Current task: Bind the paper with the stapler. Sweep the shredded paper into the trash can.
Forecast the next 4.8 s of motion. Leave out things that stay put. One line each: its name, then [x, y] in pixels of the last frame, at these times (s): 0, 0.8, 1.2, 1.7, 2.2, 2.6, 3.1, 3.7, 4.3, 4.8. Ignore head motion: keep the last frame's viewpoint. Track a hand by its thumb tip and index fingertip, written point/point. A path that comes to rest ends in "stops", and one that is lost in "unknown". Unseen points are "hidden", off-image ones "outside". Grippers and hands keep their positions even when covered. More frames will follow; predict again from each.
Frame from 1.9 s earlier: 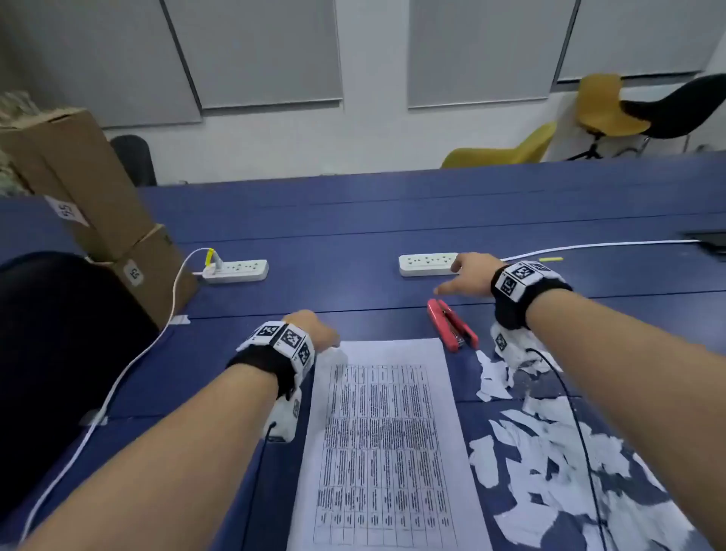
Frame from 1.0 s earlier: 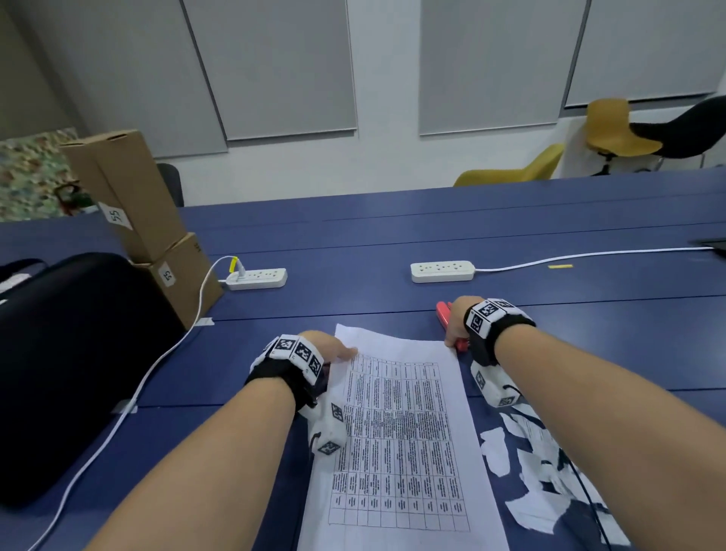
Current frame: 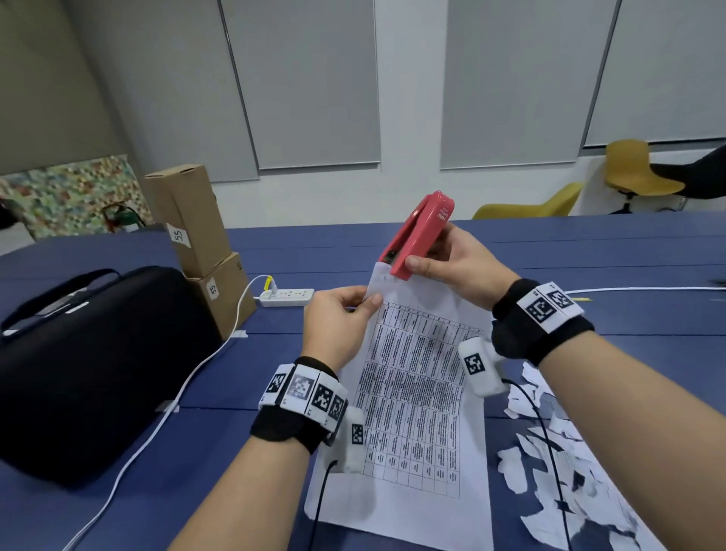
red stapler: [419, 234] [415, 233] [464, 222] [469, 340] [475, 346] [479, 351] stops
stack of printed paper sheets: [411, 394] [408, 391] [396, 405] [378, 407] [376, 336] [339, 354] stops
pile of shredded paper scraps: [561, 466] [561, 466] [561, 466] [561, 466] [561, 466] [561, 466] [561, 466] [561, 466] [561, 466] outside
left hand: [379, 294]/[378, 293] [384, 284]/[384, 285] [358, 300]/[361, 302] [334, 308]/[335, 312] [337, 339]/[330, 355] [301, 354]/[289, 362] [469, 400]/[439, 401] outside/[494, 521] [589, 529]/[506, 547] outside
right hand: [411, 264]/[410, 235] [404, 264]/[403, 235] [441, 236]/[450, 234] [454, 335]/[481, 338] [423, 349]/[423, 353] [375, 352]/[383, 355] [491, 358]/[496, 369] outside outside outside

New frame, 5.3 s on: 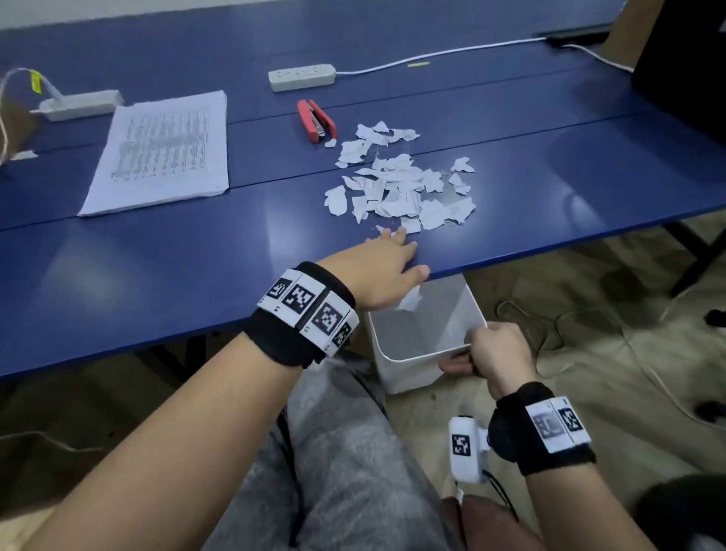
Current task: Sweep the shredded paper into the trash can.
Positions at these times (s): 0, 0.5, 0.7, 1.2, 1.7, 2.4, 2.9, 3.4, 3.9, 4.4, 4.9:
pile of shredded paper scraps: [397, 185] [397, 187] [392, 175] [392, 180] [390, 181] [399, 182] [405, 185] [399, 169] [403, 173] [405, 172] [410, 169]
small white trash can: [425, 329] [461, 321] [442, 328] [447, 326] [444, 312] [447, 329] [459, 338] [449, 329] [450, 330] [448, 329] [462, 344]
left hand: [422, 266]/[408, 247] [473, 316]/[458, 277] [477, 213]/[458, 211] [484, 238]/[460, 215] [513, 321]/[488, 282] [430, 238]/[412, 220] [465, 297]/[450, 263] [433, 209]/[416, 221] [448, 250]/[429, 222] [454, 213]/[457, 208] [505, 289]/[479, 254]
right hand: [475, 346]/[458, 343] [488, 344]/[470, 340] [497, 352]/[480, 348] [504, 346]/[485, 342] [503, 352]/[486, 352] [504, 352]/[487, 346] [508, 354]/[488, 348] [508, 351]/[492, 345] [507, 351]/[489, 345] [508, 351]/[488, 344] [510, 357]/[491, 352]

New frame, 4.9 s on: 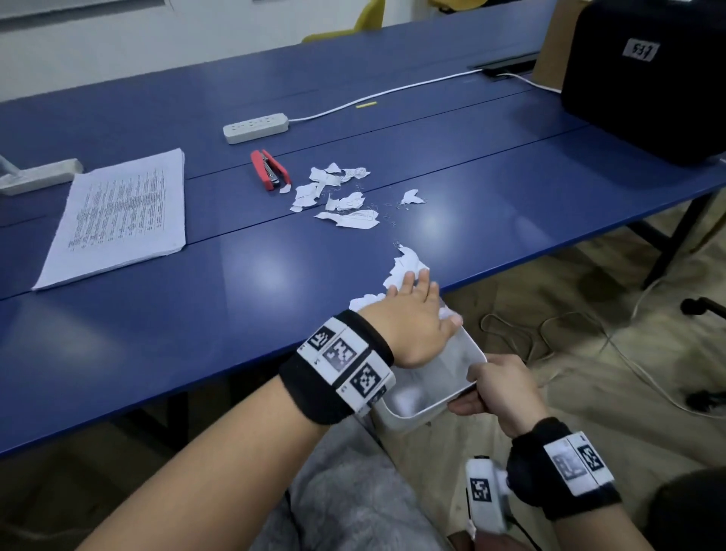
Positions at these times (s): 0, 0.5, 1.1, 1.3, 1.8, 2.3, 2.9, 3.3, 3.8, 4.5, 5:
pile of shredded paper scraps: [354, 210] [347, 212] [340, 205] [335, 206] [325, 179] [338, 183] [329, 180] [337, 188] [341, 188] [339, 203] [356, 209]
small white trash can: [429, 373] [416, 360] [425, 380] [423, 377] [411, 360] [425, 343] [412, 342] [423, 339] [419, 337] [422, 338] [444, 355]
left hand: [454, 318]/[430, 284] [415, 259]/[401, 248] [440, 329]/[424, 293] [441, 310]/[425, 279] [427, 190]/[412, 181] [445, 238]/[432, 218] [389, 207]/[377, 187] [414, 252]/[395, 239] [435, 263]/[421, 242] [392, 222]/[371, 215] [455, 302]/[424, 273]
right hand: [476, 381]/[458, 378] [475, 379]/[461, 379] [471, 394]/[453, 391] [470, 390]/[453, 388] [460, 362]/[444, 359] [472, 343]/[459, 343] [458, 339]/[445, 336] [468, 336]/[454, 331] [463, 327]/[449, 328] [467, 333]/[453, 329] [479, 357]/[464, 357]

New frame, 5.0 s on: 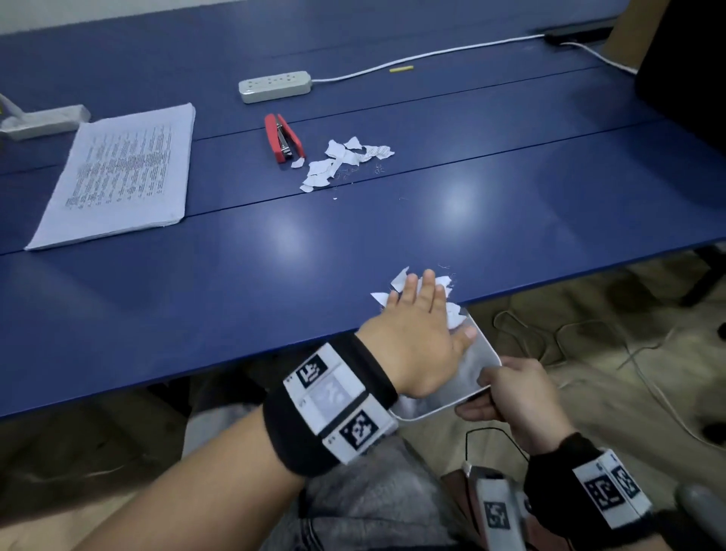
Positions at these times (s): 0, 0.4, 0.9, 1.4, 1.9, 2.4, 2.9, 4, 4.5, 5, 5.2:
pile of shredded paper scraps: [369, 204] [343, 164] [343, 164] [351, 149] [355, 161] [377, 215] [392, 238] [396, 258] [406, 267] [387, 272] [384, 277]
small white trash can: [448, 373] [435, 342] [448, 371] [426, 366] [424, 361] [427, 366] [430, 355] [422, 361] [430, 358] [440, 383] [450, 382]
left hand: [468, 327]/[438, 284] [497, 380]/[463, 337] [467, 328]/[448, 284] [388, 185]/[370, 177] [353, 192]/[340, 178] [364, 134]/[350, 124] [411, 218]/[412, 205] [395, 194]/[392, 179] [449, 234]/[441, 220] [482, 334]/[470, 296] [488, 351]/[480, 315]
right hand: [486, 382]/[470, 379] [495, 392]/[476, 389] [493, 384]/[475, 380] [489, 382]/[473, 379] [487, 371]/[467, 367] [489, 376]/[471, 378] [487, 365]/[471, 362] [482, 369]/[463, 366] [491, 372]/[474, 367] [496, 393]/[475, 385] [499, 393]/[479, 387]

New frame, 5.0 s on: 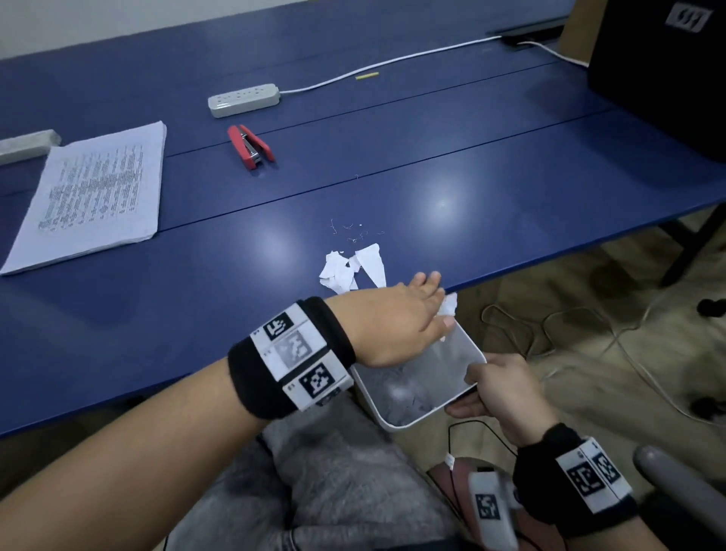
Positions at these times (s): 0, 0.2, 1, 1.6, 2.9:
pile of shredded paper scraps: [357, 270] [354, 275] [383, 293] [395, 395] [395, 395]
small white trash can: [417, 375] [427, 374] [402, 363] stops
left hand: [446, 321]/[437, 287] [450, 336]/[446, 304] [387, 273]/[374, 254] [376, 252]/[370, 237] [375, 198]/[347, 183]

